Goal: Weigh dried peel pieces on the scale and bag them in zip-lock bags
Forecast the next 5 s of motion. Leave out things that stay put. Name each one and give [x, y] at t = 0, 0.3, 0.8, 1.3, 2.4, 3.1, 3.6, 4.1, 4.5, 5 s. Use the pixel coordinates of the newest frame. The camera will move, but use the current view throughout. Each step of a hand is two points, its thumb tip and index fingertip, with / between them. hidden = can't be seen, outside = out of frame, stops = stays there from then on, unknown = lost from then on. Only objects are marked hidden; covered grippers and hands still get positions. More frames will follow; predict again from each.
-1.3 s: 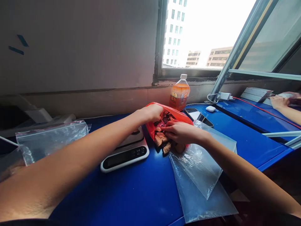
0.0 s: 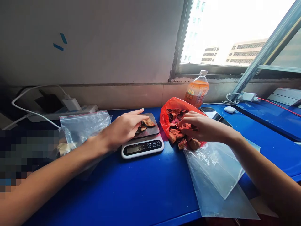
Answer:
clear zip-lock bag: [245, 146] [245, 146] [245, 146] [237, 149] hidden [104, 200] outside [119, 216] [124, 221] [114, 212]
left hand: [141, 124]/[149, 121] [122, 136]/[124, 131] [116, 142]/[118, 133] [106, 143]/[111, 137] [101, 160]/[111, 151] [120, 165]/[119, 175] [131, 188]/[125, 198] [113, 198]/[125, 187] [115, 196]/[116, 207] [117, 179]/[120, 182]
right hand: [181, 130]/[180, 131] [199, 154]/[197, 154] [220, 141]/[219, 135] [227, 133]/[230, 129] unknown

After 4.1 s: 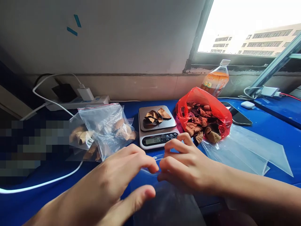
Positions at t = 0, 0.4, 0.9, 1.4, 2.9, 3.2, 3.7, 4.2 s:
clear zip-lock bag: [167, 201] [177, 204] [166, 193] [166, 193] [156, 198] [156, 197] [157, 195] [153, 193]
handful of dried peel pieces: [156, 117] [156, 117] [156, 117] [156, 117] [156, 117] [156, 117] [151, 117] [154, 125]
flat dried peel piece: [164, 114] [164, 114] [167, 115] [176, 108] [160, 222] [161, 222] [163, 224] [159, 218]
left hand: [146, 183]/[156, 173] [145, 181]/[146, 191] [145, 166]/[148, 169] [148, 165]/[149, 169] [148, 163]/[147, 168] [148, 162]/[147, 167] [148, 163]/[146, 168] [143, 154]/[142, 158]
right hand: [160, 174]/[164, 176] [159, 169]/[175, 169] [170, 123]/[167, 121] [179, 114]/[175, 115] [158, 165]/[155, 162] [161, 150]/[152, 157] [152, 120]/[149, 119] [154, 124]/[155, 123]

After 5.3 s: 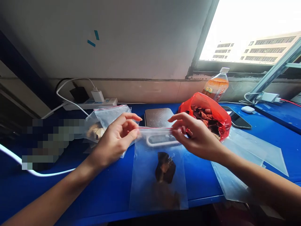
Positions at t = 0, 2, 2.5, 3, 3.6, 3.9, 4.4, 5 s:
clear zip-lock bag: [159, 169] [107, 116] stops
handful of dried peel pieces: [165, 168] [119, 122] hidden hidden hidden hidden hidden hidden
flat dried peel piece: [166, 196] [110, 132] hidden hidden hidden hidden hidden hidden
left hand: [144, 129]/[140, 123] [107, 98]/[99, 88] [141, 128]/[145, 120] [141, 131]/[145, 125] [135, 129]/[138, 125] [137, 131]/[140, 128] [139, 135]/[143, 128] [138, 134]/[142, 127]
right hand: [173, 133]/[168, 124] [202, 113]/[200, 116] [193, 105]/[198, 108] unknown

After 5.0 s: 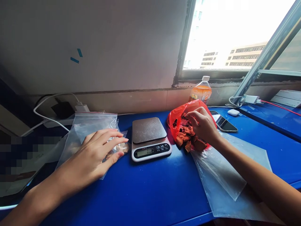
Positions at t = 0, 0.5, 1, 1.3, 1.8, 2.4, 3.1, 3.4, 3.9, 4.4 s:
left hand: [121, 149]/[126, 141] [121, 150]/[127, 142] [122, 151]/[128, 143] [121, 151]/[128, 143] [121, 151]/[128, 144] [122, 152]/[130, 147] [113, 143]/[122, 137] [109, 145]/[119, 137] [117, 148]/[123, 141] [122, 153]/[127, 145]
right hand: [190, 116]/[186, 117] [188, 117]/[185, 117] [187, 119]/[184, 119] [188, 121]/[183, 121] [187, 122]/[183, 122] [188, 121]/[184, 123] [172, 125]/[163, 121] [196, 117]/[192, 119] [187, 117]/[190, 118] [177, 120]/[178, 119]

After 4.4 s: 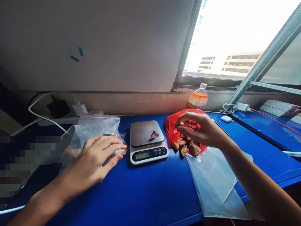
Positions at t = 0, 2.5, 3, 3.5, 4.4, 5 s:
long thin dried peel piece: hidden hidden hidden hidden [195, 110] [151, 129]
left hand: [122, 157]/[126, 149] [122, 161]/[128, 153] [123, 161]/[130, 154] [123, 161]/[130, 155] [116, 160]/[125, 152] [116, 163]/[126, 152]
right hand: [176, 128]/[176, 126] [182, 120]/[184, 121] [183, 122]/[186, 121] [189, 118]/[190, 122] [200, 110]/[201, 110] [154, 123]/[155, 125]

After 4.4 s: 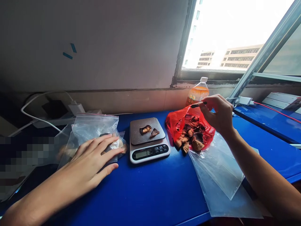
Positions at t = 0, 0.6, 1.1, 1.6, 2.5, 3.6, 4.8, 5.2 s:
long thin dried peel piece: [197, 105] [151, 127] stops
small dried peel piece: hidden hidden hidden hidden hidden hidden [161, 116] [147, 120]
left hand: [114, 161]/[125, 151] [115, 163]/[125, 152] [114, 168]/[125, 152] [112, 170]/[123, 151] [110, 171]/[123, 154] [110, 171]/[124, 154] [115, 172]/[125, 154] [113, 171]/[123, 154]
right hand: [202, 105]/[203, 104] [153, 121]/[155, 122] [208, 98]/[205, 100] [191, 116]/[190, 121] [195, 120]/[193, 119] [194, 117]/[195, 119] [158, 119]/[156, 117] [156, 108]/[159, 112]

